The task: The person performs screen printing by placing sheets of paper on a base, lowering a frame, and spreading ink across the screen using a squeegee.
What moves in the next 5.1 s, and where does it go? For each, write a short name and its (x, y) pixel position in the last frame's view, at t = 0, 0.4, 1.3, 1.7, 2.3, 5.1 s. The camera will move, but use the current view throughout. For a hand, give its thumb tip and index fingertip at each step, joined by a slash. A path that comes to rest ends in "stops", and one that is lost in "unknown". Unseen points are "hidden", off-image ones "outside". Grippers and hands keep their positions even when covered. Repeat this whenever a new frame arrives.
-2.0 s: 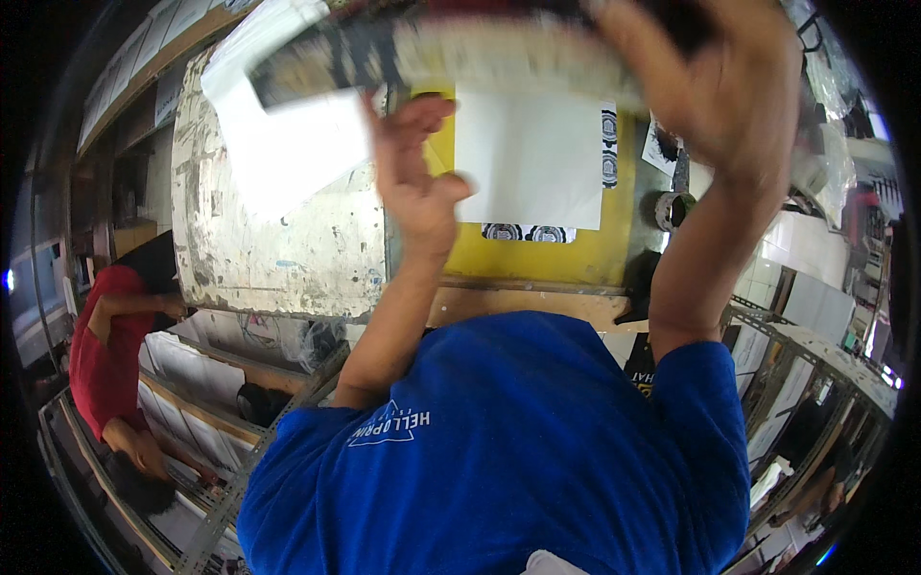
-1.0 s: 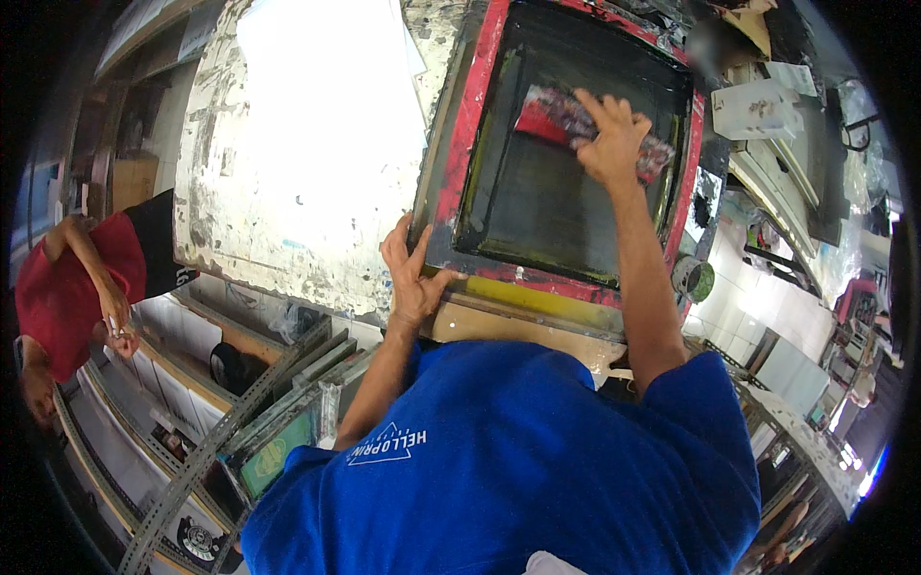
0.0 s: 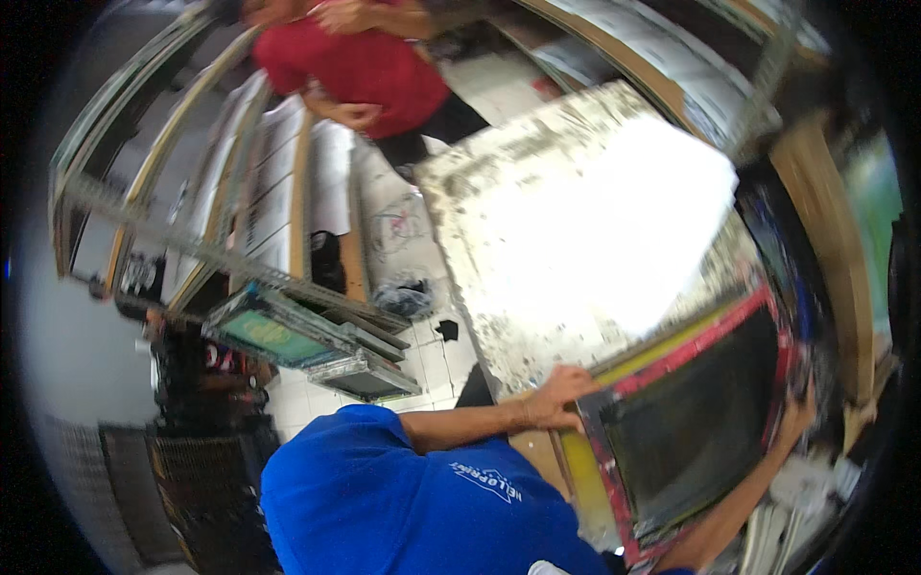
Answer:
red screen printing frame: (691, 424) (700, 418) (837, 427) (836, 410) hidden hidden
ink-stained red squeegee: (794, 385) (715, 463) hidden hidden hidden hidden
white sheet: (702, 457) (702, 457) (686, 422) (697, 426) (585, 265) (447, 237)
left hand: (581, 436)/(602, 385) (601, 439)/(617, 380) (725, 323)/(732, 308) (727, 315)/(728, 312) (488, 184)/(490, 185) (651, 482)/(686, 471)
right hand: (790, 392)/(808, 369) (713, 469)/(744, 439) unknown

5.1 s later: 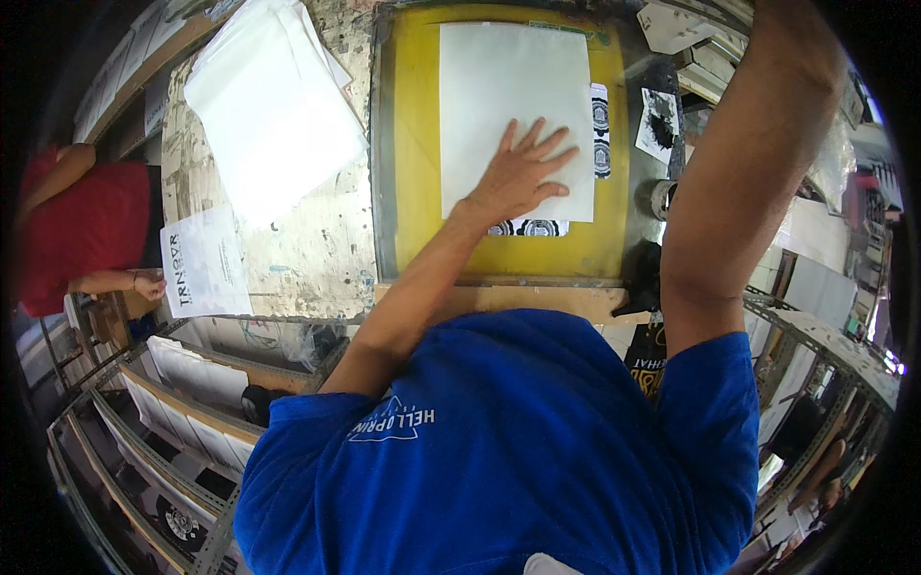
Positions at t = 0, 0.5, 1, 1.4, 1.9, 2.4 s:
ink-stained red squeegee: hidden (527, 173) (526, 177) (528, 42) outside (540, 82)
left hand: (562, 193)/(574, 150) (417, 239)/(358, 186) (431, 251)/(398, 212) (434, 258)/(398, 220) (436, 260)/(397, 221) (434, 256)/(384, 217)

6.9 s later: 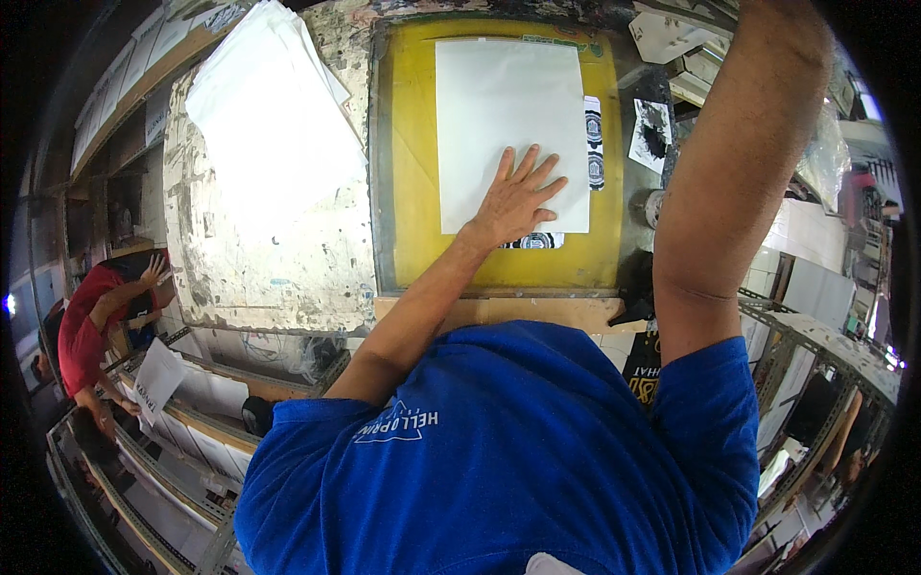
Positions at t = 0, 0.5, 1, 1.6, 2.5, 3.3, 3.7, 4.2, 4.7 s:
red screen printing frame: hidden hidden (410, 39) (508, 131) (505, 122) (506, 119) outside outside outside
ink-stained red squeegee: hidden hidden hidden (521, 218) (508, 16) (521, 210) hidden hidden hidden
white sheet: (512, 135) (512, 135) (503, 146) (503, 146) (503, 146) (503, 146) (503, 146) (514, 138) (403, 130)
left hand: (552, 216)/(563, 183) (553, 217)/(564, 183) (504, 185)/(420, 110) (436, 264)/(392, 223) (439, 274)/(395, 233) (412, 241)/(351, 207) (360, 66)/(322, 53) (456, 51)/(446, 46) (286, 131)/(285, 130)

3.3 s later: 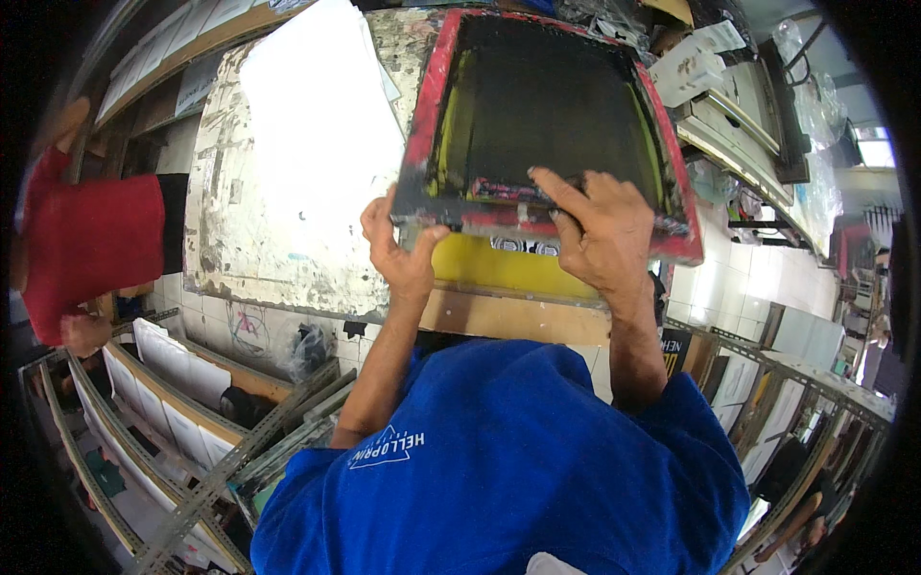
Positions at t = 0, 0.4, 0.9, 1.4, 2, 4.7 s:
red screen printing frame: (547, 126) (545, 16) outside outside outside hidden
white sheet: (544, 146) (544, 146) (536, 161) (444, 135) (294, 203) hidden
left hand: (445, 227)/(395, 186) (431, 64)/(399, 46) (494, 77)/(486, 71) (333, 117)/(332, 117) (239, 185)/(226, 189) (558, 191)/(539, 128)
right hand: (556, 215)/(536, 167) (607, 22)/outside outside outside outside outside

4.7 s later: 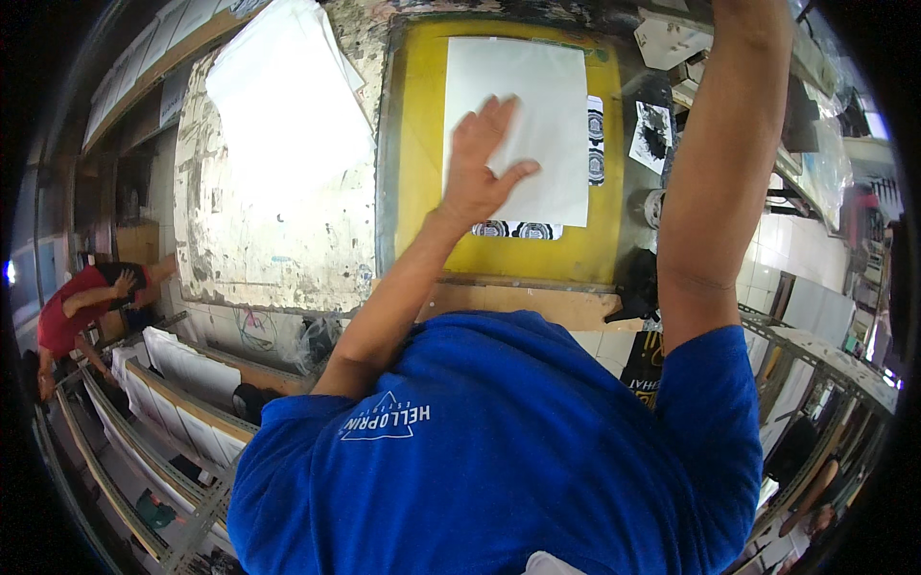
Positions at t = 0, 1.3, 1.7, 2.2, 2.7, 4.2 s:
red screen printing frame: hidden (509, 116) (509, 114) (509, 121) (472, 50) outside
ink-stained red squeegee: hidden (524, 61) (515, 7) (534, 63) (511, 59) hidden
white sheet: (517, 132) hidden hidden hidden (470, 170) (298, 169)
left hand: (533, 171)/(507, 103) (438, 259)/(397, 217) (440, 261)/(396, 216) (439, 258)/(386, 216) (389, 143)/(290, 119) (219, 218)/(219, 215)
right hand: outside (517, 69)/(496, 29) (508, 11)/outside (536, 63)/(533, 18) (545, 94)/(483, 14) unknown

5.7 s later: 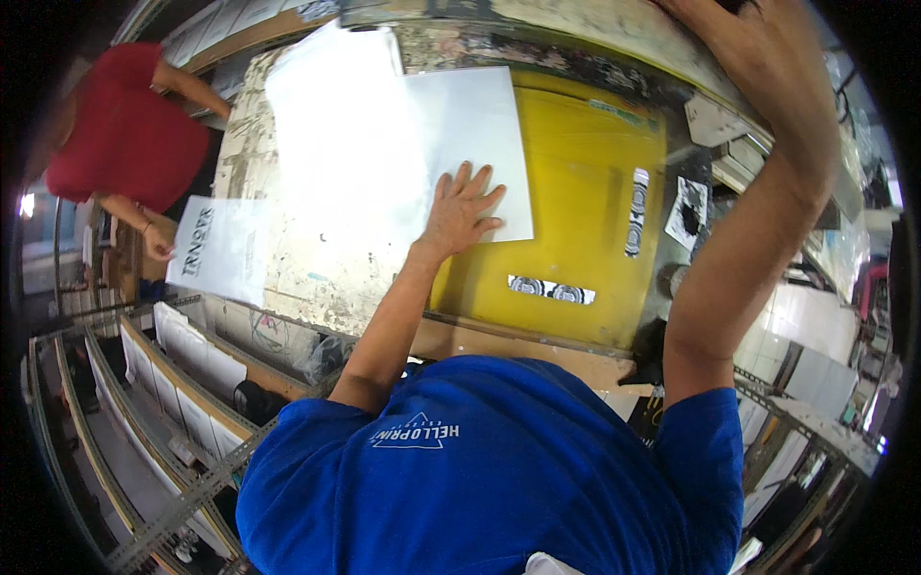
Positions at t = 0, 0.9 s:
white sheet: (463, 154) (564, 191)
left hand: (501, 222)/(501, 189) (586, 277)/(599, 242)

